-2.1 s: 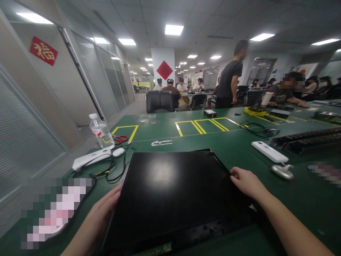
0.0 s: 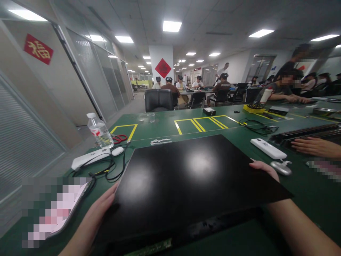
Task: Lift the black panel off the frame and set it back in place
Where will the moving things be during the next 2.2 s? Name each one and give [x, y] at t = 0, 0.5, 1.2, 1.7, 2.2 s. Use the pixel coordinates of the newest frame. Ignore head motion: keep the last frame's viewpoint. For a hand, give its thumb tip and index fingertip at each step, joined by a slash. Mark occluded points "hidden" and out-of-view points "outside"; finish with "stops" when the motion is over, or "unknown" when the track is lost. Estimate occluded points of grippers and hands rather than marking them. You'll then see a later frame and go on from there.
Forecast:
black glossy panel: [186, 176] [231, 146] [255, 148] [246, 148] [245, 148]
left hand: [119, 186]/[126, 179] [136, 214]/[144, 193] [137, 217]/[146, 195] stops
right hand: [247, 165]/[232, 157] [260, 156]/[265, 154] [267, 158]/[283, 160] [257, 162]/[271, 163] [256, 164]/[269, 164]

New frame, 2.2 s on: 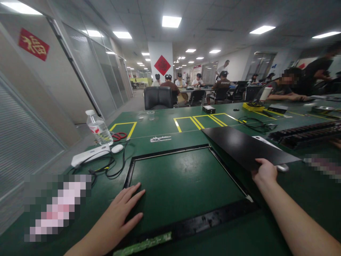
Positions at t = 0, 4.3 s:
black glossy panel: [244, 145] [175, 182]
left hand: [139, 211]/[146, 191] [127, 188]/[126, 172]
right hand: [254, 160]/[267, 160] [236, 154]/[228, 159]

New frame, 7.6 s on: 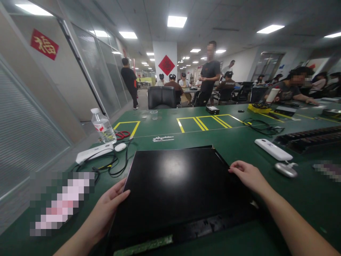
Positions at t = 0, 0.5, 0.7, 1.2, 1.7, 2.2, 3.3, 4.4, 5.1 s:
left hand: [135, 193]/[133, 174] [129, 186]/[128, 171] [129, 186]/[129, 172] [130, 188]/[130, 177] [130, 192]/[131, 181] [132, 192]/[132, 183] [132, 193]/[132, 184] [132, 220]/[143, 198] [121, 237]/[141, 216]

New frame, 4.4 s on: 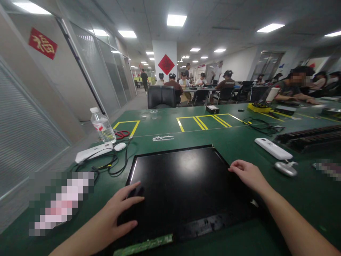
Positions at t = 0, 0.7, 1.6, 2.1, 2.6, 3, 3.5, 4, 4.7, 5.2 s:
left hand: [131, 219]/[143, 198] [120, 236]/[141, 216] [128, 198]/[121, 196] [127, 195]/[121, 203] [124, 193]/[121, 202] [126, 187]/[114, 201] [126, 185]/[116, 198] [128, 183]/[122, 190] [134, 188]/[131, 177] [129, 188]/[130, 180]

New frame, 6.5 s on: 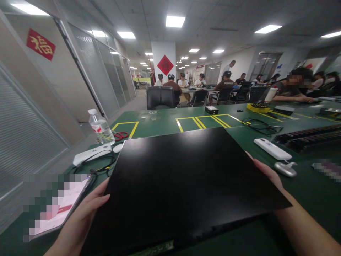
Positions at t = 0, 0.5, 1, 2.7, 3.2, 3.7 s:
black glossy panel: [180, 174] [200, 164] hidden hidden hidden hidden
right hand: [246, 158]/[233, 155] [259, 162]/[243, 164] unknown

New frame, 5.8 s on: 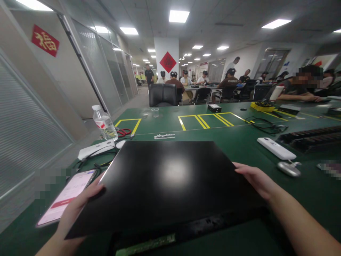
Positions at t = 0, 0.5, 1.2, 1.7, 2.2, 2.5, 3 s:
black glossy panel: [170, 178] [163, 180] [171, 182] [176, 182] [177, 182] stops
right hand: [235, 172]/[221, 163] [230, 168]/[227, 160] [234, 165]/[235, 158] [235, 164]/[238, 156] [234, 166]/[233, 159] [233, 168]/[232, 161] [232, 170]/[229, 168]

